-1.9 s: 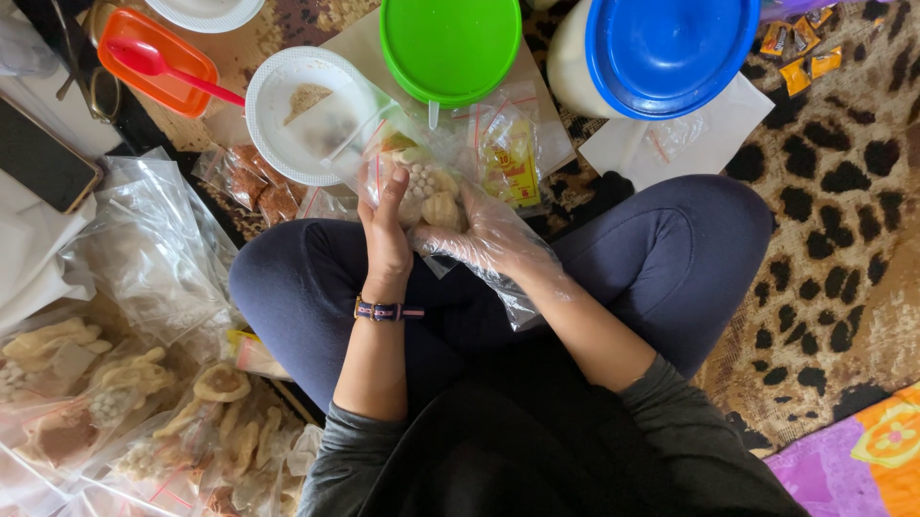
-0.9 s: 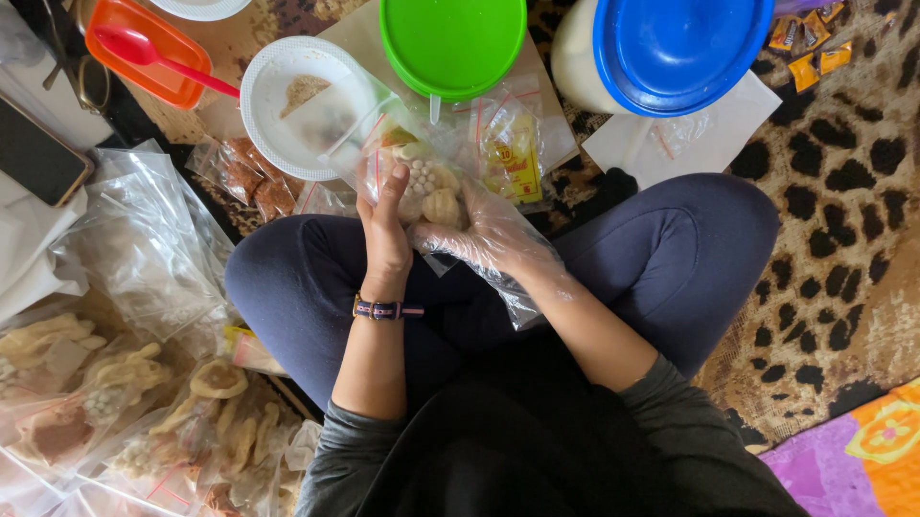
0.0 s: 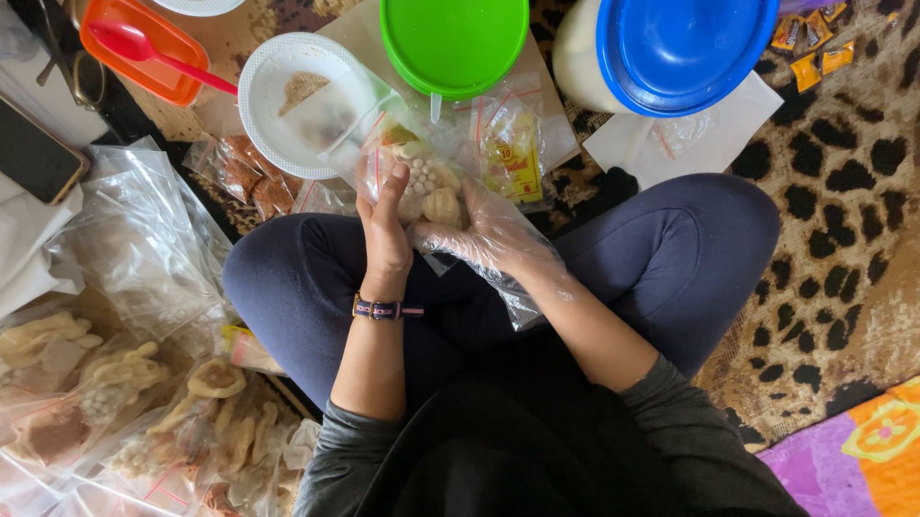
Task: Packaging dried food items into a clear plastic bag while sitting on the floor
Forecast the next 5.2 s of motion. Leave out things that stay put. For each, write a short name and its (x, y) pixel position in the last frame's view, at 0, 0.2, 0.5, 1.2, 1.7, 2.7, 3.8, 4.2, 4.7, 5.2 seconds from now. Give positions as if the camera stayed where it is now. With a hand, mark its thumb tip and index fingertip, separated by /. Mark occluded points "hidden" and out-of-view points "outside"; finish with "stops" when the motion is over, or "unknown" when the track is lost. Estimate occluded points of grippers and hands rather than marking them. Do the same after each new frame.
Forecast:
clear zip bag of dried food: (410, 171) (410, 171) (409, 170) (408, 170) (408, 169) (405, 171) (403, 217) (399, 207) stops
left hand: (412, 146)/(367, 130) (411, 146)/(366, 130) (409, 140)/(364, 128) (409, 136)/(363, 123) (409, 133)/(361, 123) (404, 156)/(371, 129) (360, 206)/(323, 146) (370, 186)/(325, 142) (380, 223)/(336, 141) (380, 197)/(349, 148)
right hand: (415, 228)/(428, 174) (411, 226)/(427, 174) (409, 225)/(424, 174) (414, 226)/(432, 174) (409, 225)/(426, 172) (405, 232)/(430, 189) (418, 294)/(436, 235) (419, 279)/(434, 180) (420, 289)/(435, 186) (421, 294)/(433, 190)

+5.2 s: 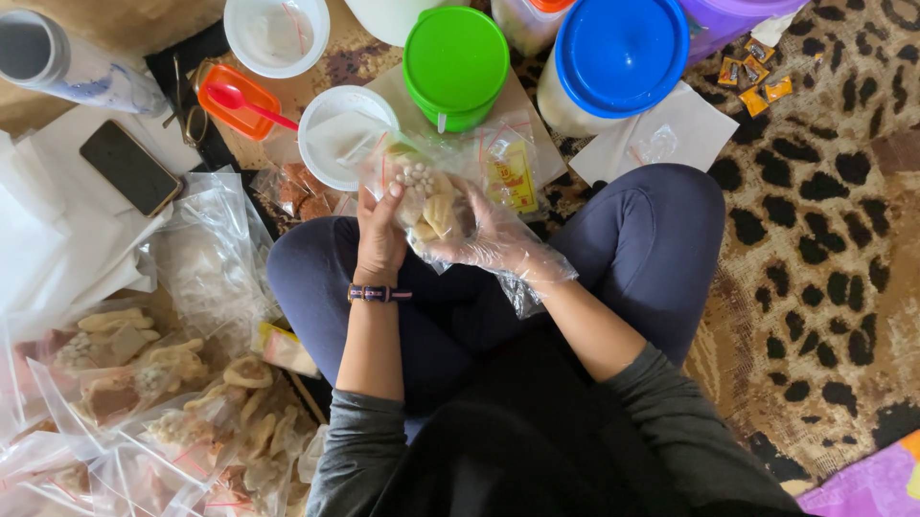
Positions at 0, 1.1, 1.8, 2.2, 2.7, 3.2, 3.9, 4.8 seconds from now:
clear zip bag of dried food: (415, 190) (418, 182) (413, 176) (406, 178) (411, 171) (424, 164) stops
left hand: (399, 183)/(378, 153) (432, 190)/(394, 153) (439, 193)/(372, 158) (436, 198)/(360, 179) (441, 190)/(368, 168) (450, 188)/(376, 161) (451, 182)/(378, 155) (448, 177)/(377, 150)
right hand: (428, 250)/(440, 174) (438, 195)/(426, 167) (459, 173)/(429, 178) (450, 184)/(441, 178) (440, 202)/(447, 200) (437, 203)/(453, 203) (421, 218)/(443, 195) (437, 218)/(452, 205)

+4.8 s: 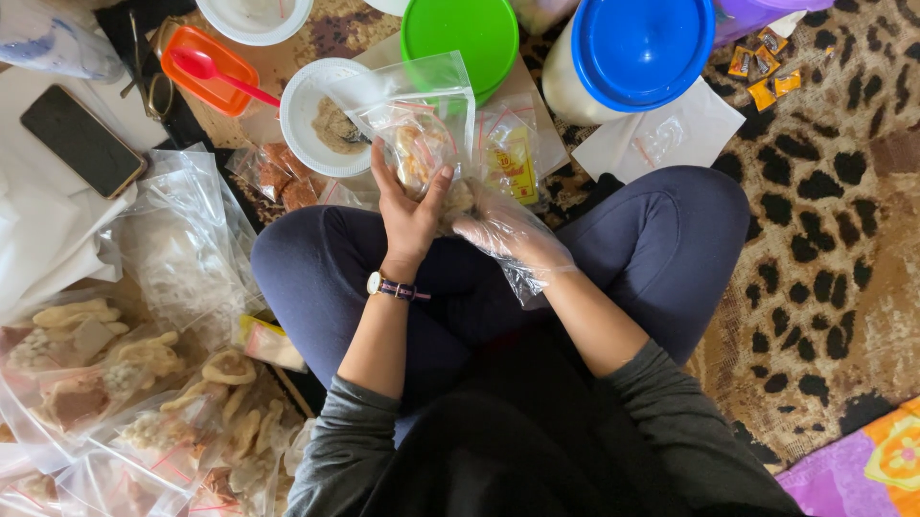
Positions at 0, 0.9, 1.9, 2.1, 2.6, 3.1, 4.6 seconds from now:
right hand: (434, 212)/(449, 196) (433, 214)/(448, 183) (421, 214)/(441, 171) (425, 217)/(444, 174) (425, 214)/(442, 173) (425, 216)/(440, 182) (430, 218)/(449, 188)

